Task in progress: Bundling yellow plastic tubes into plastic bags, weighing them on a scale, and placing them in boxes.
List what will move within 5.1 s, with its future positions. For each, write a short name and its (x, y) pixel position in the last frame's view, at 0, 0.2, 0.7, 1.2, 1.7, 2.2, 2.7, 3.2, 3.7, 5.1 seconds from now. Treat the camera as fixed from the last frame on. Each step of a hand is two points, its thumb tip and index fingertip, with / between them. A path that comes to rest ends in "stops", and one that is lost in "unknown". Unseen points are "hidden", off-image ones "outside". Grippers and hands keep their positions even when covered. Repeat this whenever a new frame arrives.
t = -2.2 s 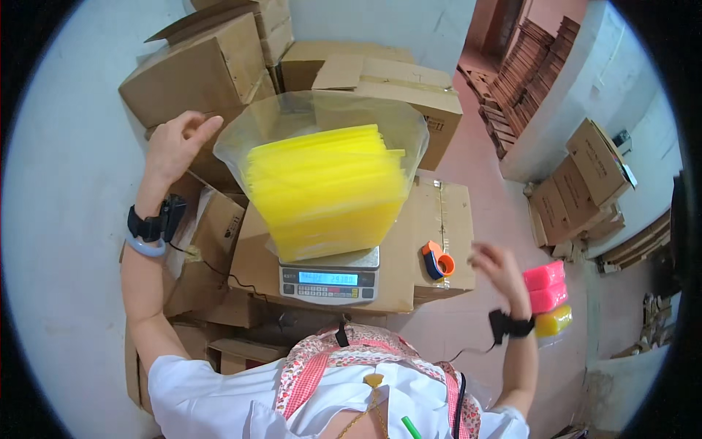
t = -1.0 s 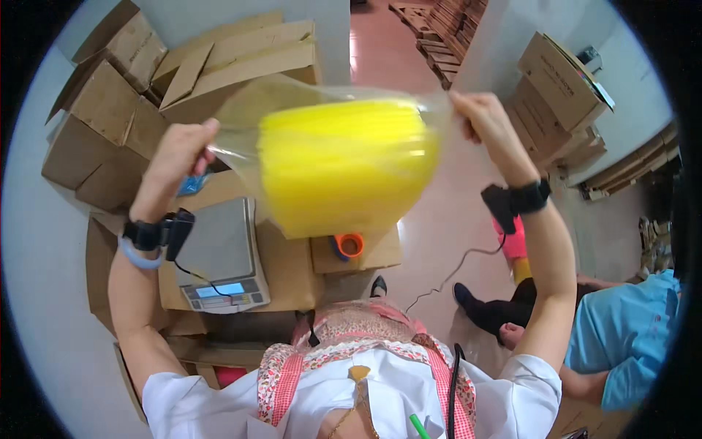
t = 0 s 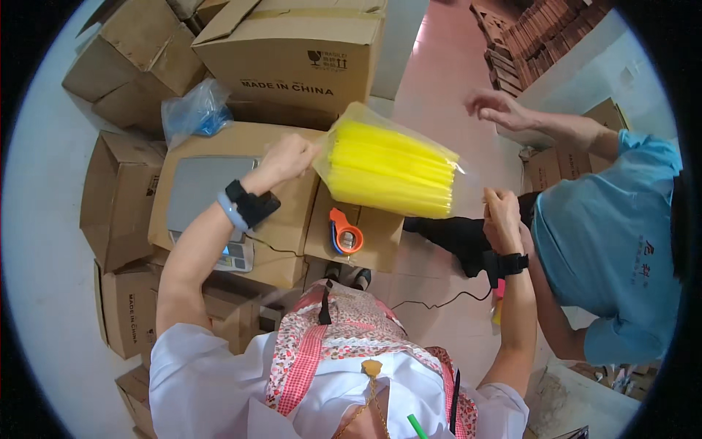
clear plastic bag of yellow tubes: (389, 167) (401, 176) (394, 169) (370, 172) (369, 164) (378, 177) (378, 182) (386, 154) (389, 145) (379, 165)
left hand: (321, 148)/(305, 164) (350, 157)/(337, 168) (321, 171)/(333, 179) (335, 197)/(332, 185) (296, 172)/(311, 167) (252, 232)/(268, 223) (281, 172)/(296, 167) (285, 134)/(295, 140) (315, 132)/(305, 140) (287, 146)/(277, 149)
right hand: (487, 183)/(487, 195) (473, 169)/(473, 176) (471, 219)/(471, 214) (433, 200)/(430, 199) (441, 189)/(439, 188) (447, 200)/(448, 197) (445, 186)/(446, 182) (482, 215)/(481, 205) (490, 164)/(482, 155) (490, 166)/(485, 152)

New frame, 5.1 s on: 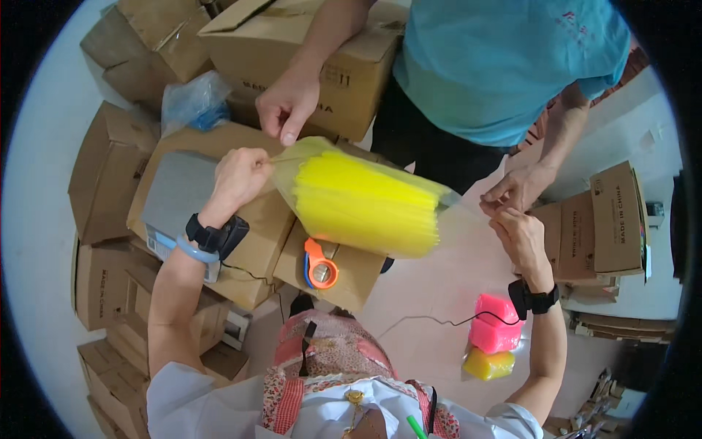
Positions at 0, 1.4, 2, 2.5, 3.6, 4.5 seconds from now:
clear plastic bag of yellow tubes: (365, 202) (367, 201) (361, 206) (314, 218) (357, 212) (367, 205)
left hand: (268, 161)/(259, 161) (283, 151)/(316, 153) (267, 190)/(295, 182) (276, 198)/(297, 199) (283, 191)/(299, 191) (377, 262)/(390, 225)
right hand: (491, 225)/(489, 209) (443, 214)/(431, 202) (446, 199)/(432, 181) (402, 227)/(395, 220) (418, 277)/(418, 269) (421, 196)/(417, 190)

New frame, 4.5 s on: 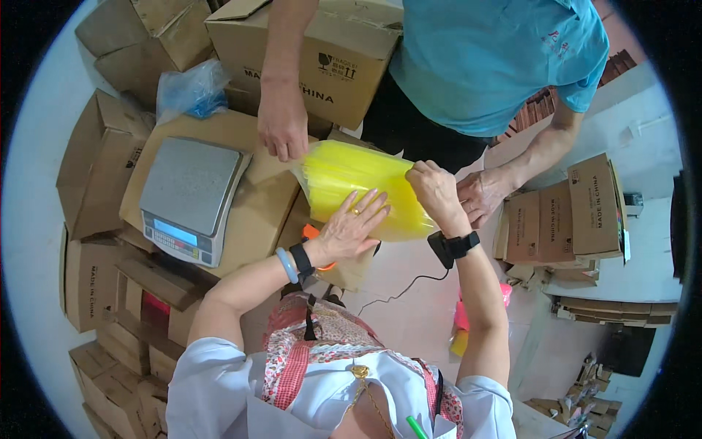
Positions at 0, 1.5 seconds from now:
left hand: (377, 243)/(390, 208) (364, 207)/(372, 196)
right hand: (417, 182)/(412, 177) (408, 220)/(400, 206)

